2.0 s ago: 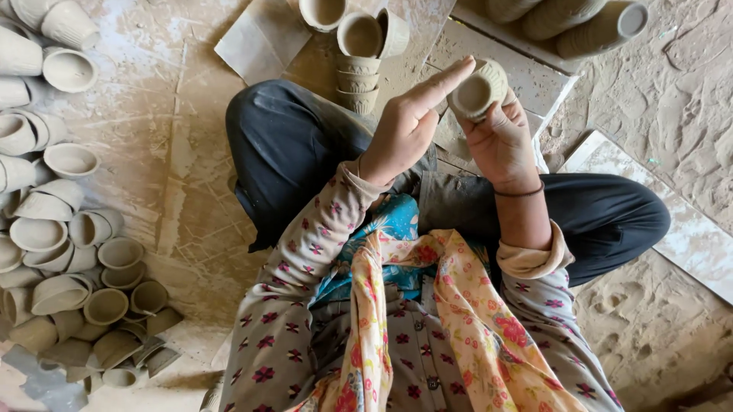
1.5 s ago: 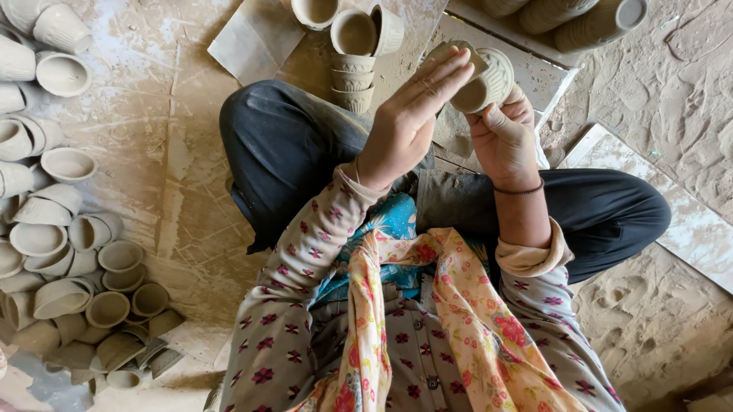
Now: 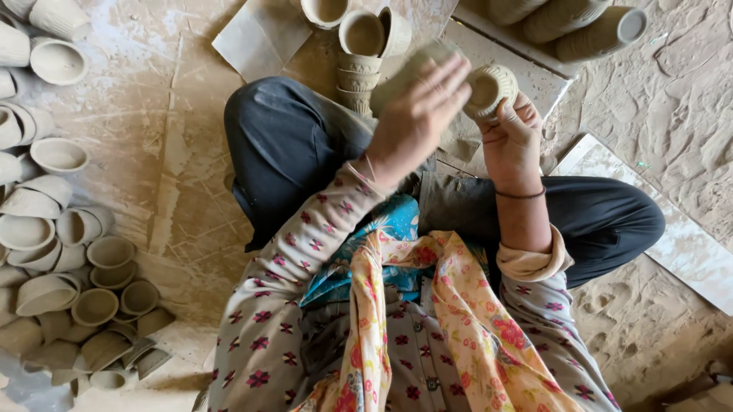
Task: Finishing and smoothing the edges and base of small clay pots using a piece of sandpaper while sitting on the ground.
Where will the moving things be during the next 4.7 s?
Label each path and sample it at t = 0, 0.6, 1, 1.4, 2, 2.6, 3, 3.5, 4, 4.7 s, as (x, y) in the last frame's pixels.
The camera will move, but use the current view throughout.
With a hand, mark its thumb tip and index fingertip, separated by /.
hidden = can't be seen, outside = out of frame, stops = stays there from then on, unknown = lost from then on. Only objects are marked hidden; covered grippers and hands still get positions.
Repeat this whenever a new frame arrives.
small patterned clay pot: (490, 92) (677, 33) (655, 26) (634, 25) (641, 17) stops
small patterned clay pot: (395, 31) (395, 31) (395, 31) (395, 31) (395, 31) (422, 48) (476, 107) (547, 109) (547, 123) (516, 99)
gray sandpaper sheet: (415, 78) (331, 15) (350, 19) (347, 17) (344, 32) (333, 30) (385, 48) (419, 74) (415, 74) (421, 71)
left hand: (443, 96)/(464, 85) outside/(310, 3) outside outside/(319, 7) (315, 17)/(310, 5) (311, 22)/(305, 5) (355, 38)/outside (398, 65)/(409, 30) (389, 61)/(398, 28) (396, 56)/(404, 43)
right hand: (505, 101)/(496, 83) (724, 29)/(688, 12) (688, 22)/(666, 11) (666, 19)/(647, 18) (425, 56)/(418, 5) (438, 48)/(442, 38) (517, 87)/(470, 94) (575, 90)/(505, 89) (574, 91)/(510, 109) (460, 133)/(512, 72)

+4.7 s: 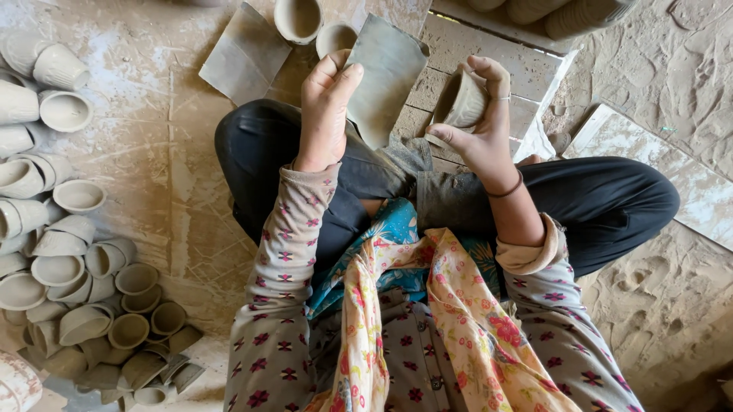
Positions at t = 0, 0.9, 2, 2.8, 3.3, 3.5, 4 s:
small patterned clay pot: (463, 101) (469, 130) hidden (439, 104) (438, 109) (437, 110) (436, 114)
gray sandpaper sheet: (384, 78) (453, 94) (455, 116) (434, 122) (444, 117) (449, 116) (434, 101)
left hand: (356, 67)/(364, 53) (458, 149)/(462, 107) (457, 185)/(476, 107) (428, 121)/(430, 71) (450, 172)/(473, 121) (453, 145)/(463, 93) (421, 115)/(428, 76)
right hand: (431, 134)/(478, 65) (483, 88)/(454, 79) (444, 139)/(436, 89) (460, 91)/(422, 102) (437, 124)/(429, 105) (453, 112)/(452, 93) (443, 109)/(432, 118)

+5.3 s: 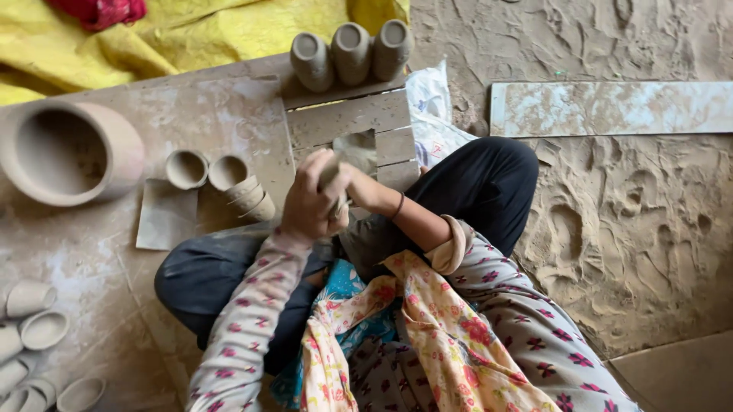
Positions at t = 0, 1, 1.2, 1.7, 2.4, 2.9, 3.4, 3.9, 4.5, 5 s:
gray sandpaper sheet: (347, 160) (326, 164) (314, 168) (332, 176) (343, 176) (321, 167) (324, 178) (346, 185) (319, 175) (327, 178)
left hand: (353, 207)/(354, 177) (331, 180)/(320, 144) (308, 175)/(301, 140) (347, 205)/(343, 163) (364, 200)/(360, 169) (317, 170)/(309, 138) (328, 190)/(320, 151) (369, 219)/(368, 184) (313, 183)/(309, 151) (334, 190)/(327, 152)
right hand: (333, 189)/(319, 189) (340, 174)/(337, 149) (341, 156)/(332, 158) (352, 176)/(342, 170) (359, 164)/(347, 164) (343, 156)/(348, 148) (353, 161)/(352, 158) (349, 165)/(334, 169) (348, 168)/(342, 161) (349, 157)/(334, 157)

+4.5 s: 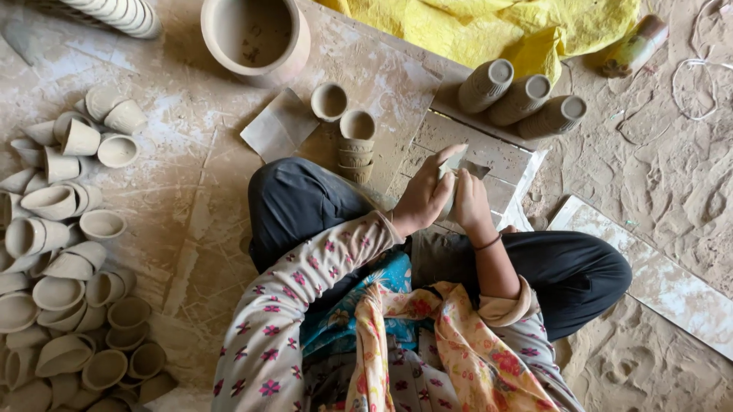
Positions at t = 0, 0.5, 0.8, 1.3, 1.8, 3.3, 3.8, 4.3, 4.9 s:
small patterned clay pot: hidden hidden (456, 171) hidden hidden (432, 132) (455, 152) (475, 166) hidden
gray sandpaper sheet: (455, 169) (467, 176) (454, 159) (474, 176) (470, 176) (433, 100) (458, 121) (474, 140) (467, 171)
left hand: (449, 172)/(458, 145) (468, 189)/(482, 157) (446, 164)/(460, 137) (468, 215)/(498, 178) (472, 184)/(489, 150) (417, 124)/(431, 68) (445, 143)/(462, 93) (468, 158)/(489, 109) (466, 209)/(489, 171)
right hand: (457, 181)/(452, 172) (470, 173)/(453, 164) (464, 169)/(450, 167) (457, 183)/(452, 167) (470, 174)/(467, 155) (291, 183)/(282, 164) (292, 166)/(290, 161) (328, 145)/(320, 142) (460, 165)/(440, 162)

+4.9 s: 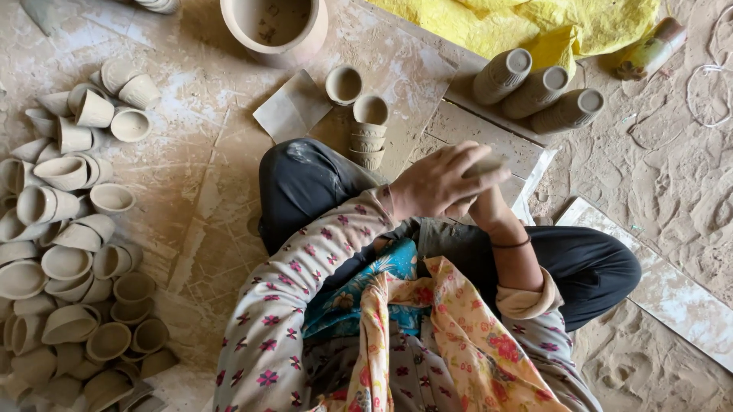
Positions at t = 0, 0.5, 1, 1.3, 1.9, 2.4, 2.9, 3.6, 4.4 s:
small patterned clay pot: hidden hidden hidden (461, 172) hidden hidden (468, 158) hidden hidden
gray sandpaper sheet: (482, 169) (473, 179) (477, 186) (460, 164) (472, 184) (476, 174) (463, 146) (458, 164) (445, 162)
left hand: (478, 208)/(504, 171) (468, 191)/(485, 157) (468, 234)/(498, 211) (457, 174)/(466, 143) (471, 215)/(493, 189) (472, 205)/(496, 172) (455, 148)/(467, 124) (456, 178)/(473, 148) (441, 172)/(446, 143)
right hand: (472, 164)/(452, 160) (458, 179)/(454, 180) (456, 197)/(443, 189) (472, 170)/(457, 181) (452, 193)/(446, 183) (450, 179)/(449, 164) (483, 151)/(467, 156) (455, 166)/(446, 166) (453, 169)/(452, 176)

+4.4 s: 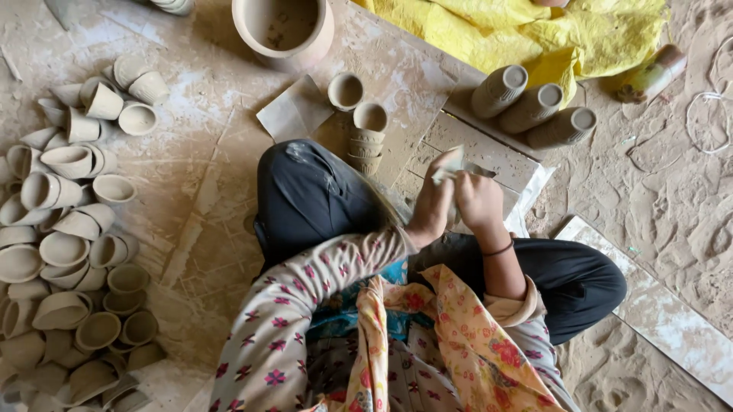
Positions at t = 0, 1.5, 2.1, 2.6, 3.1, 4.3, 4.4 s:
small patterned clay pot: hidden (504, 179) (491, 162) (469, 168) (476, 167) (488, 190) (502, 196)
gray sandpaper sheet: (450, 168) (485, 176) (461, 160) (448, 157) (455, 155) (482, 170) (484, 172)
left hand: (446, 178)/(452, 150) (464, 192)/(487, 161) (457, 178)/(465, 140) (447, 164)/(457, 135) (451, 167)/(462, 136) (457, 186)/(476, 156) (476, 213)/(500, 178)
right hand: (457, 177)/(456, 184) (519, 164)/(493, 157) (519, 160)/(501, 138) (443, 190)/(482, 145) (461, 183)/(489, 147) (504, 169)/(490, 166) (506, 174)/(493, 176)

